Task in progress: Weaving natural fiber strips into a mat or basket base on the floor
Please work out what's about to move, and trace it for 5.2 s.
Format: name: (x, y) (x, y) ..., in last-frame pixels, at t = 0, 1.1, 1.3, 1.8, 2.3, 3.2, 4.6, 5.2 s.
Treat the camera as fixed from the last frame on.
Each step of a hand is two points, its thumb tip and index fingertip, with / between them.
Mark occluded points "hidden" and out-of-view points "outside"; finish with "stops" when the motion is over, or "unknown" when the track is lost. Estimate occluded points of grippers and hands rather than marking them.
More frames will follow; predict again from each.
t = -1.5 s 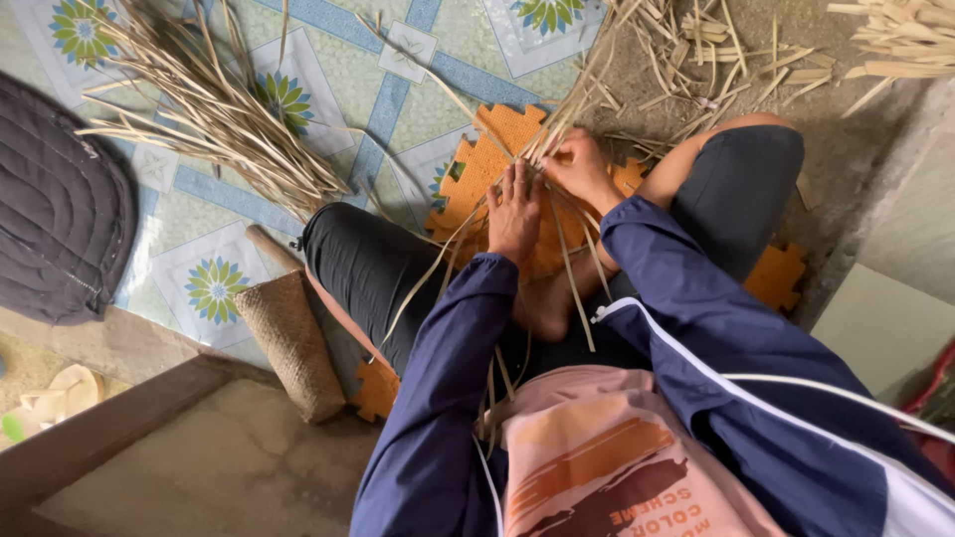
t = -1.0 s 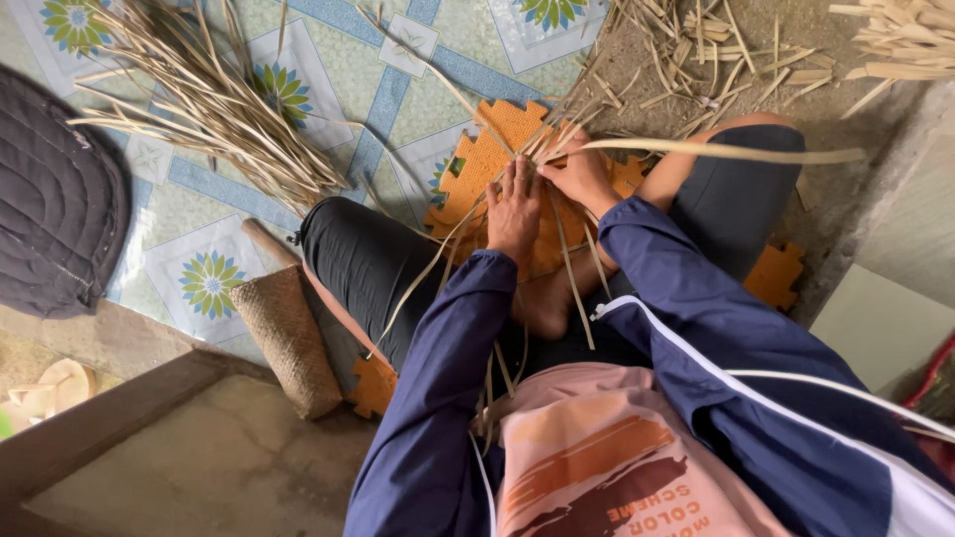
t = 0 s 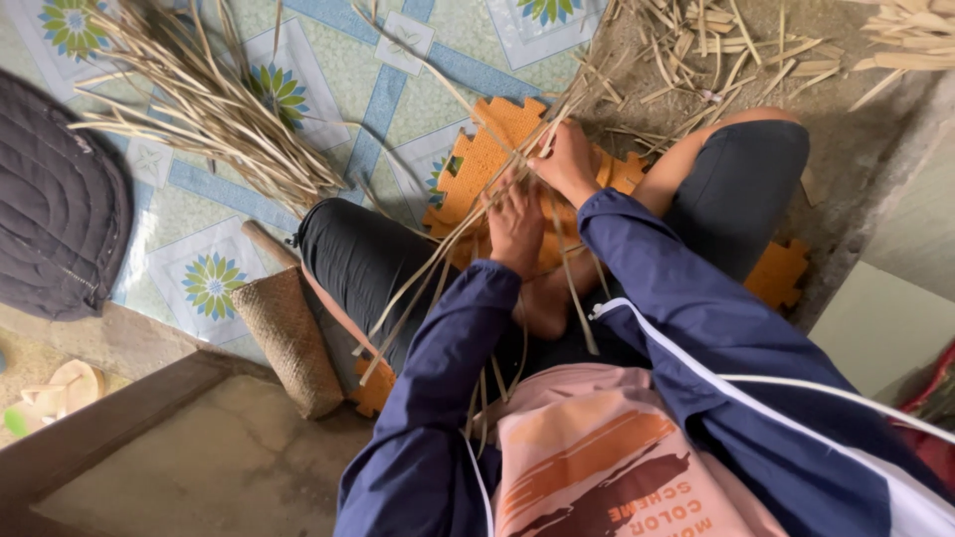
partly woven base of fiber strips: (521, 157) (525, 160) (528, 161) (524, 161) (527, 162) (526, 162) (524, 167) (517, 180)
left hand: (533, 205)/(535, 180) (524, 227)/(532, 173) (523, 224)/(533, 174) (528, 217)/(535, 177) (543, 211)/(536, 176) (528, 188)/(535, 175) (533, 195)/(533, 191) (526, 227)/(485, 182)
right hand: (528, 168)/(540, 150) (538, 165)/(547, 157) (542, 170)/(551, 165) (540, 166)/(549, 164) (544, 172)/(551, 168) (541, 170)/(548, 164) (544, 175)/(543, 177) (529, 167)/(521, 170)

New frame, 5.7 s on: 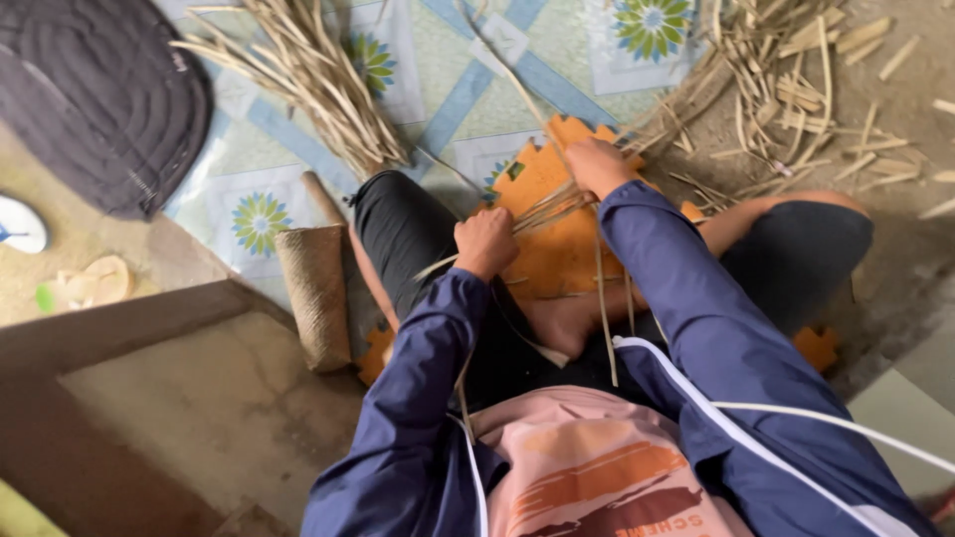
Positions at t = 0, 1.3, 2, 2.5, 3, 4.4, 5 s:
partly woven base of fiber strips: (575, 194) (587, 194) (595, 183) (609, 182) (610, 166) (605, 174) (604, 174)
single long fiber strip: hidden (348, 123) (79, 107) (548, 96) (574, 120) (599, 163) (599, 166)
left hand: (505, 239)/(505, 234) (398, 168)/(389, 161) outside (582, 134)/(581, 146) (604, 147)/(607, 148) (605, 154)/(607, 161) (602, 149)/(608, 159)
right hand: (587, 185)/(584, 178) (598, 207)/(596, 193) (597, 196)/(591, 180) (625, 175)/(623, 179) (623, 171)/(625, 159) (609, 176)/(611, 174) (618, 185)/(626, 189)

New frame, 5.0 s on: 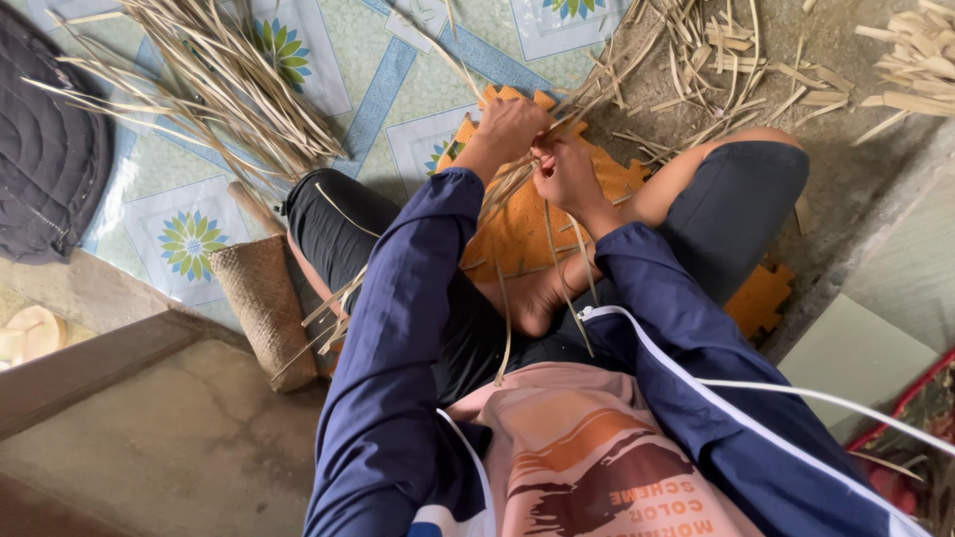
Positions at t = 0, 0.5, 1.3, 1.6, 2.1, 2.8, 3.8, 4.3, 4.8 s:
left hand: (527, 127)/(535, 137) (516, 131)/(518, 137) (521, 141)/(523, 137) (517, 134)/(524, 142) (530, 158)/(531, 141) (539, 144)/(538, 143) (528, 157)/(527, 156) (534, 160)/(527, 157) (535, 164)/(528, 162)
right hand: (545, 164)/(552, 167) (534, 167)/(535, 163) (537, 164)/(529, 154) (532, 167)/(530, 147) (534, 166)/(541, 157) (534, 172)/(540, 162) (539, 155)/(537, 150) (542, 167)/(530, 145) (616, 38)/(615, 35)

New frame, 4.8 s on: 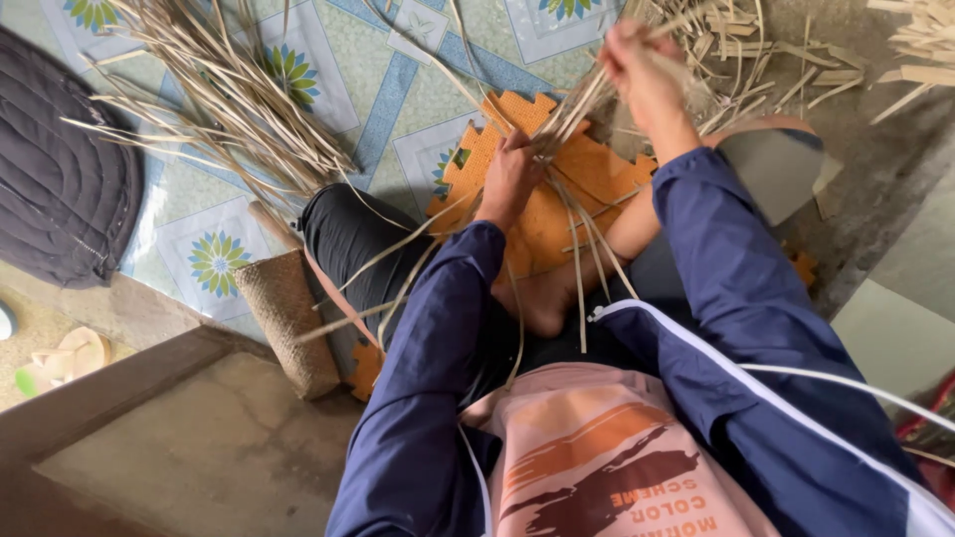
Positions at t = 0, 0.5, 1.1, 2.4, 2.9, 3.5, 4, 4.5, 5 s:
right hand: (613, 33)/(612, 30) (562, 158)/(560, 153) (544, 167)/(547, 154) (549, 166)/(548, 160) (549, 157)/(548, 147) (560, 126)/(561, 124) (567, 123)/(572, 117) (539, 144)/(546, 140) (547, 160)/(546, 157)

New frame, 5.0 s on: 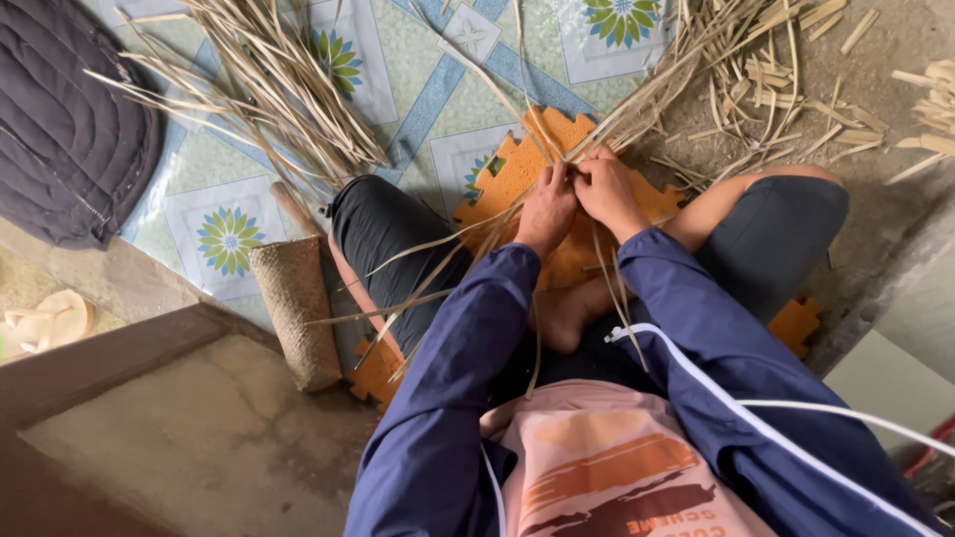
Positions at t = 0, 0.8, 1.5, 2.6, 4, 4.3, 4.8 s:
left hand: (570, 192)/(569, 179) (525, 198)/(518, 200) (567, 183)/(563, 182) (562, 191)/(563, 187) (562, 196)/(572, 178) (570, 188)/(572, 179) (559, 189)/(566, 170)
right hand: (577, 178)/(576, 176) (579, 187)/(564, 187) (581, 184)/(572, 181) (598, 157)/(601, 138) (598, 138)/(605, 148) (576, 167)/(576, 160) (572, 179)/(568, 176)

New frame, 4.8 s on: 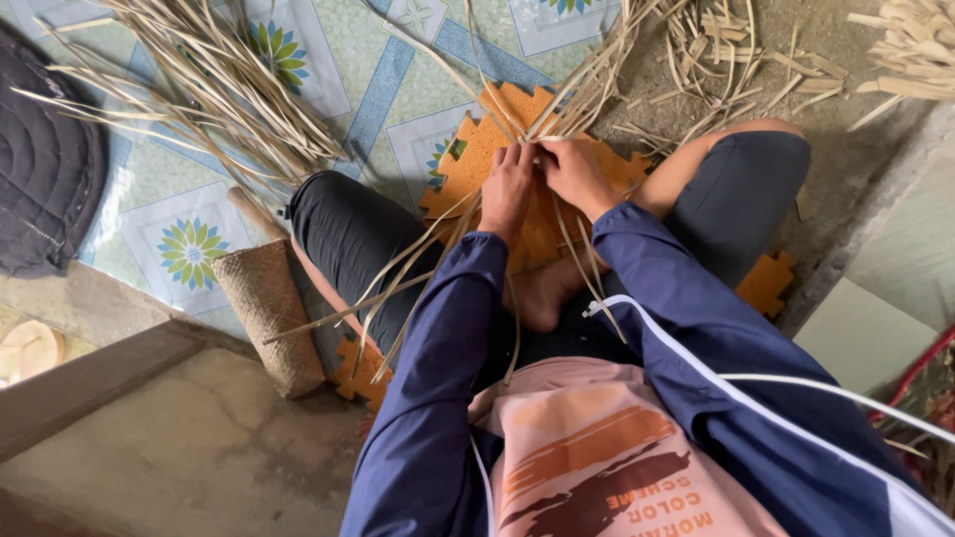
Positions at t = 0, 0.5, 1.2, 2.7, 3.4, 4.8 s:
left hand: (527, 166)/(532, 145) (536, 160)/(529, 143) (535, 172)/(531, 144) (534, 172)/(538, 160) (534, 170)/(536, 159) (519, 106)/(532, 96)
right hand: (540, 155)/(535, 151) (546, 163)/(536, 162) (538, 151)/(525, 152) (571, 118)/(582, 111) (543, 156)/(550, 152) (545, 172)/(535, 164)

